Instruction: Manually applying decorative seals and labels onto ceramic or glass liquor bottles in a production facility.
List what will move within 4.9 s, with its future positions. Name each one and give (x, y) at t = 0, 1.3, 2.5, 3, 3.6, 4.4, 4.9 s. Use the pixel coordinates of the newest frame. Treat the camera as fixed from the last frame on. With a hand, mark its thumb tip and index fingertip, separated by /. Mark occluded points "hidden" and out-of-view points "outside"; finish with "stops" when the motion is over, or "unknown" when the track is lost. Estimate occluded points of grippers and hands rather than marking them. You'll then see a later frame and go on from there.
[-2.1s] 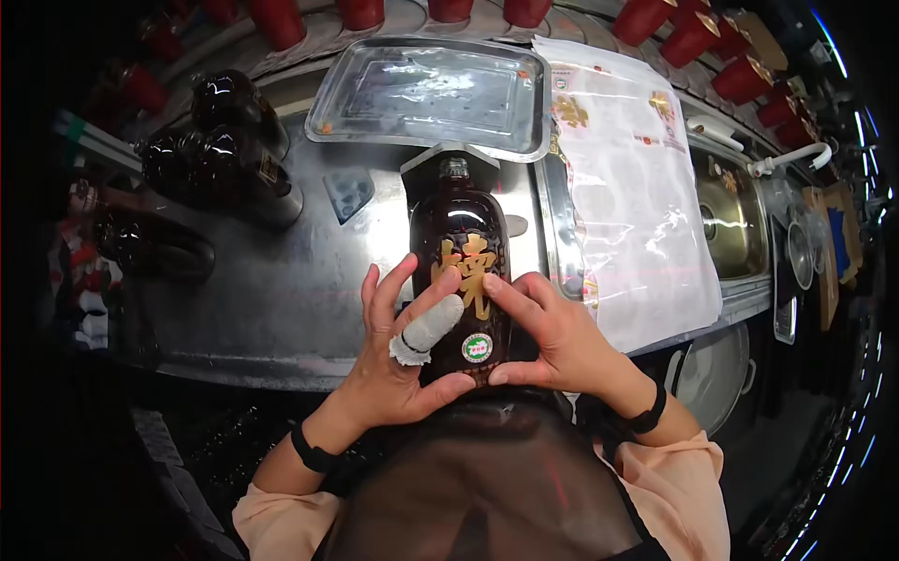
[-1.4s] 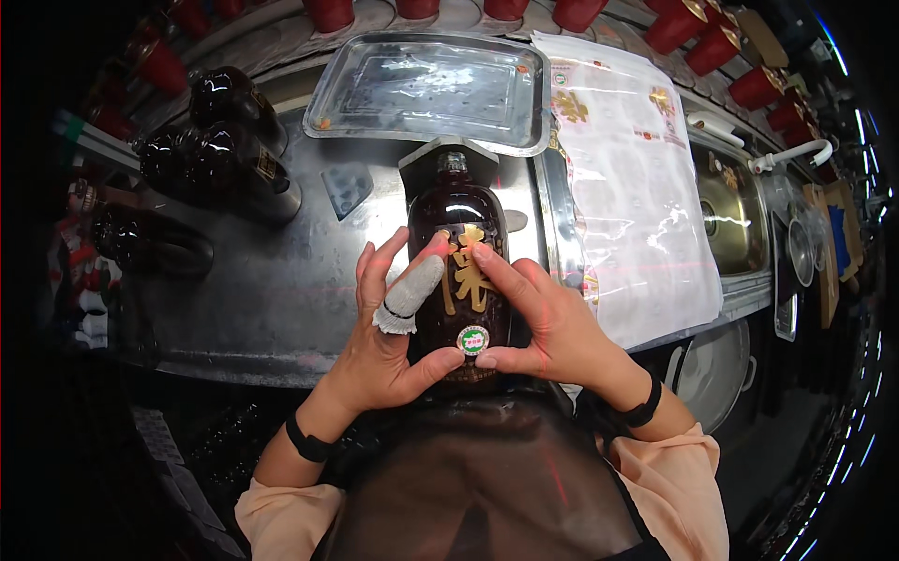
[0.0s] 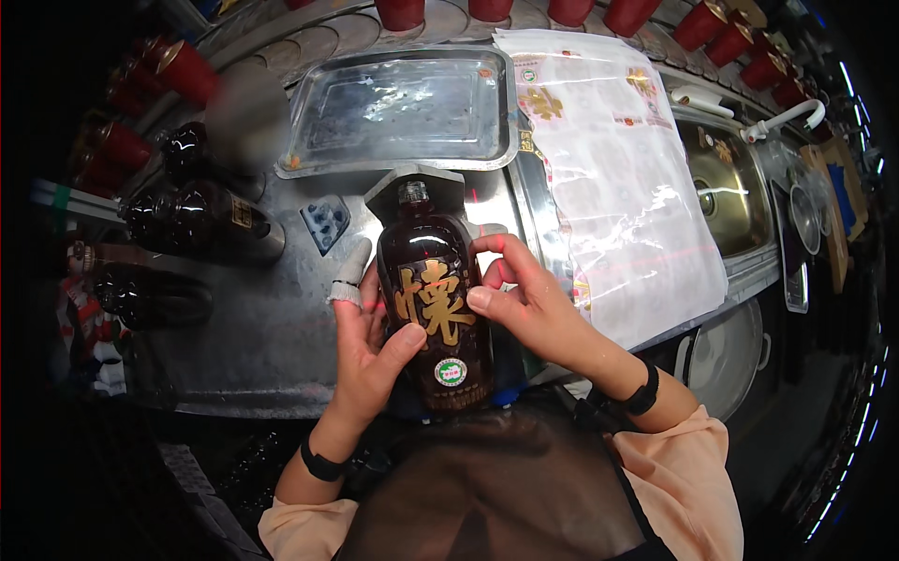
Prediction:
left hand: (417, 325)/(362, 244) (409, 302)/(373, 231) (431, 337)/(372, 250) unknown
right hand: (465, 296)/(472, 249) (461, 278)/(470, 243) (462, 324)/(478, 254) (454, 319)/(473, 252) (461, 310)/(478, 255) (468, 390)/(494, 279) (468, 390)/(491, 282)

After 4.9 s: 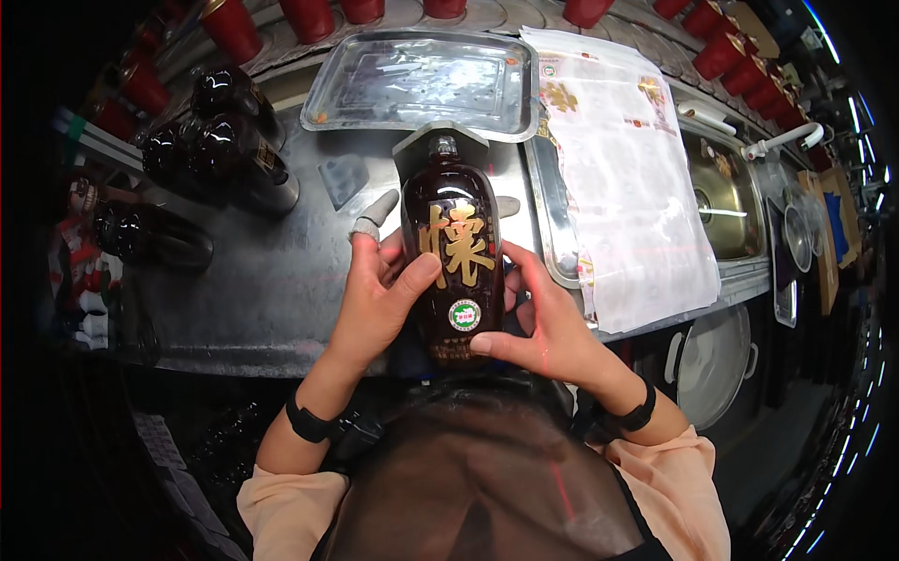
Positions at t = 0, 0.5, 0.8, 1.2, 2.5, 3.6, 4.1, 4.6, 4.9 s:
green squeegee: hidden hidden hidden hidden (475, 386) (463, 374) (459, 373) (502, 177) (528, 269)
left hand: (436, 257)/(396, 197) (447, 345)/(394, 230) (445, 342)/(396, 230) (448, 335)/(393, 226) (439, 328)/(399, 234) (468, 353)/(413, 255) (461, 359)/(404, 256) (460, 367)/(428, 252) (455, 284)/(452, 214)
right hand: (476, 345)/(505, 244) (493, 332)/(502, 256) (495, 333)/(503, 256) (496, 331)/(504, 254) (501, 406)/(492, 394) (472, 390)/(463, 389) (477, 393)/(462, 382) (495, 181)/(512, 172) (510, 286)/(513, 247)

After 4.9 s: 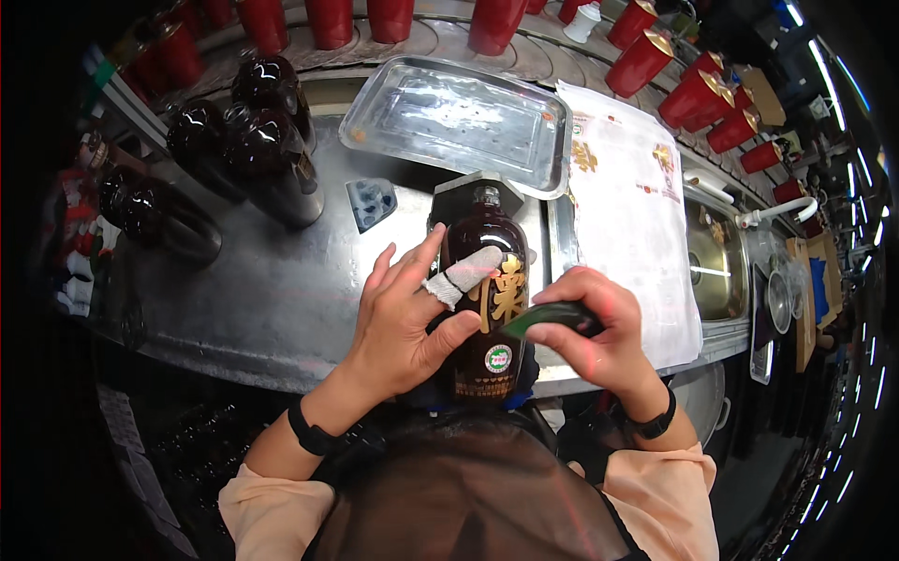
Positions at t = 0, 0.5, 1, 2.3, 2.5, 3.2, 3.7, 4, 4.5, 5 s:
dark bottle with gold character decal: (486, 295) (484, 303) (479, 302) (480, 295) (477, 296) (493, 278) (495, 281) (490, 281) (485, 282) (484, 296)
green squeegee: (551, 320) (500, 266) hidden (545, 278) (532, 283) (547, 358) (555, 327) (558, 311) (553, 300) (563, 272)
left hand: (484, 327)/(483, 260) (429, 313)/(427, 252) (438, 317)/(429, 248) (468, 314)/(433, 238) (462, 314)/(429, 240) (497, 323)/(501, 273) (495, 298)/(495, 262) (499, 331)/(506, 293) (494, 370)/(496, 335) (443, 300)/(454, 266)
right hand: (531, 333)/(540, 300) (485, 280)/(483, 245) (509, 282)/(503, 272) (546, 248)/(561, 246) (542, 261)/(556, 256) (538, 308)/(535, 313) (520, 336)/(519, 310) (565, 267)/(548, 279) (549, 303)/(572, 270) (557, 261)/(573, 236)

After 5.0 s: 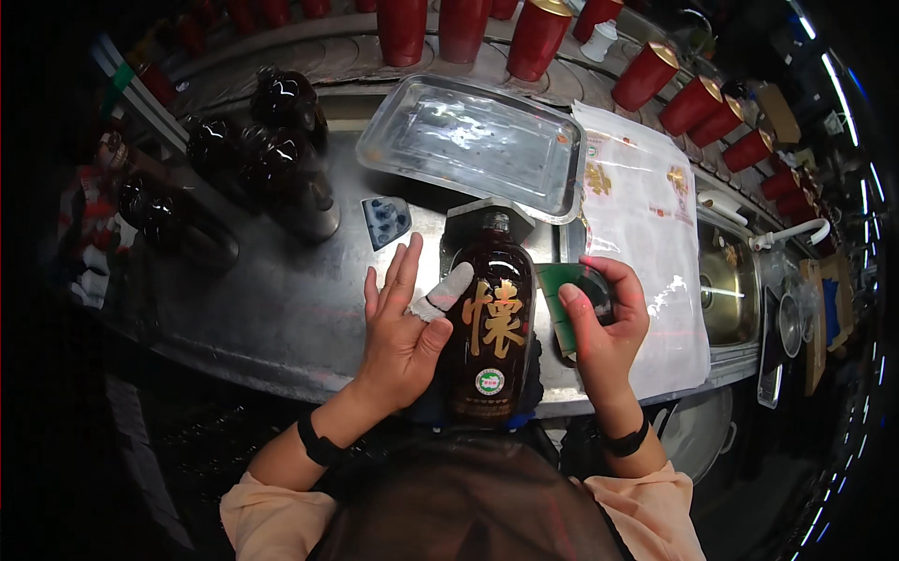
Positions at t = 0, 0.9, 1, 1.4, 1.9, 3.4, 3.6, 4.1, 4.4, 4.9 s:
dark bottle with gold character decal: (492, 320) (486, 320) (486, 320) (486, 320) (486, 327) (388, 438) outside outside outside hidden
green squeegee: (570, 299) (492, 280) (439, 378) (464, 443) (538, 325) hidden hidden hidden hidden hidden
left hand: (452, 322)/(464, 288) (404, 360)/(417, 315) (390, 356)/(404, 311) (437, 385)/(424, 319) (475, 364)/(475, 302) (273, 449)/(264, 431) outside outside outside (176, 385)/(155, 373)
right hand: (565, 288)/(583, 264) (484, 276)/(476, 256) (457, 409)/(433, 399) (494, 442)/(493, 432) (538, 321)/(555, 306) (485, 415)/(448, 360) (425, 445)/(335, 402) (408, 468)/(340, 438) (400, 493)/(337, 464) (454, 458)/(422, 401)

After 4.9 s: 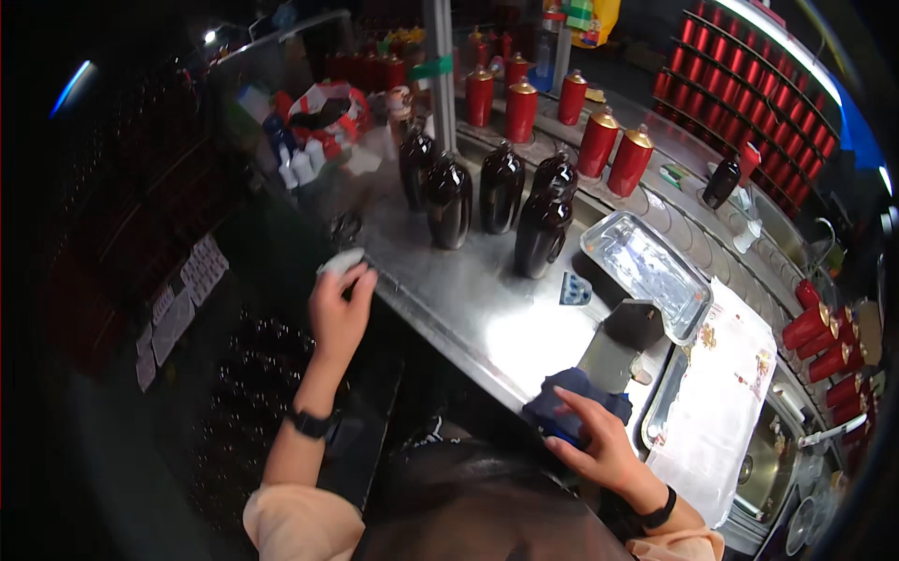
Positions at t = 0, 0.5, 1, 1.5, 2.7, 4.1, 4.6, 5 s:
plain dark glass bottle: (448, 202) (437, 210) (582, 363) (607, 387) (593, 375) stops
green squeegee: hidden hidden hidden hidden hidden (705, 485) (816, 406) (719, 428)
white decal backing sheet: hidden hidden hidden hidden (704, 416) (713, 393) (763, 392) (736, 371)
left hand: (368, 276)/(355, 255) (423, 167)/(417, 166) (591, 264)/(626, 302) (645, 348)/(634, 337) (623, 338)/(617, 321) (624, 330)/(624, 318) (627, 337)/(624, 321) (623, 341)/(623, 321)
right hand: (553, 445)/(564, 390) (612, 427)/(635, 390) (578, 432)/(632, 360) (589, 444)/(652, 390) (638, 497)/(656, 481) (731, 456)/(732, 457) (834, 383)/(835, 390) (724, 401)/(756, 379)

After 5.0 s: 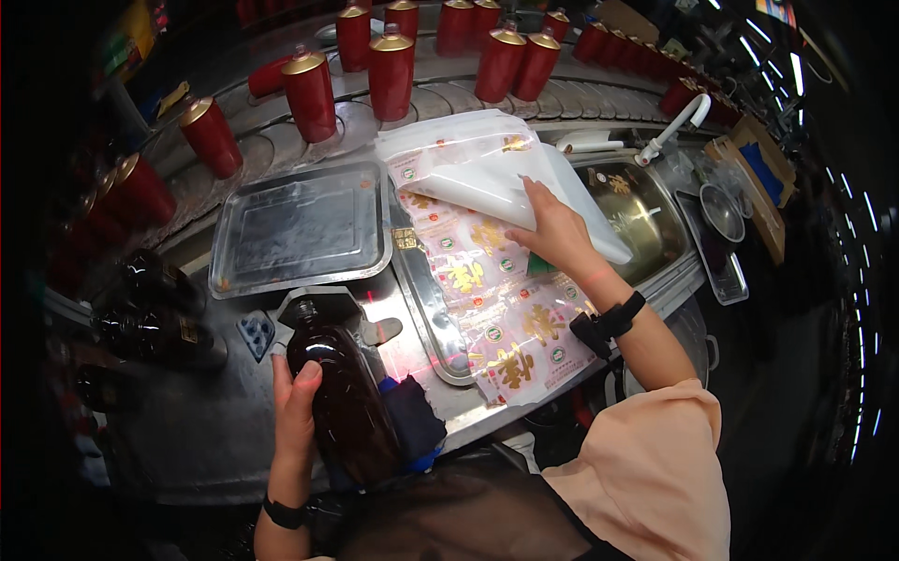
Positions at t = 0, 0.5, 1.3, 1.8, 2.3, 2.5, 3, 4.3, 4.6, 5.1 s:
plain dark glass bottle: (346, 400) (343, 402) (335, 398) (338, 401) (342, 401) (345, 402) (344, 396) (380, 386) stops
green squeegee: (539, 262) (576, 271) (619, 249) (636, 240) (507, 221) (504, 225) (552, 174) (782, 235) (755, 250) (765, 263)
white decal backing sheet: (506, 182) (496, 179) (512, 183) (512, 183) (484, 173) (482, 179) (510, 139) (709, 190) (681, 194) (691, 216)
left hand: (313, 367)/(305, 329) (304, 362)/(306, 334) (300, 367)/(295, 329) (298, 365)/(300, 336) (313, 376)/(305, 334) (317, 377)/(306, 334) (312, 371)/(304, 329) (640, 279)/(614, 229) (687, 238)/(602, 208) (623, 262)/(600, 240)
right hand: (516, 235)/(531, 181) (548, 230)/(540, 212) (646, 220)/(645, 214) (635, 212)/(637, 210) (470, 204)/(470, 162) (477, 207)/(479, 185) (544, 130)/(541, 121) (785, 189)/(785, 184) (758, 199)/(760, 194) (768, 213)/(770, 206)

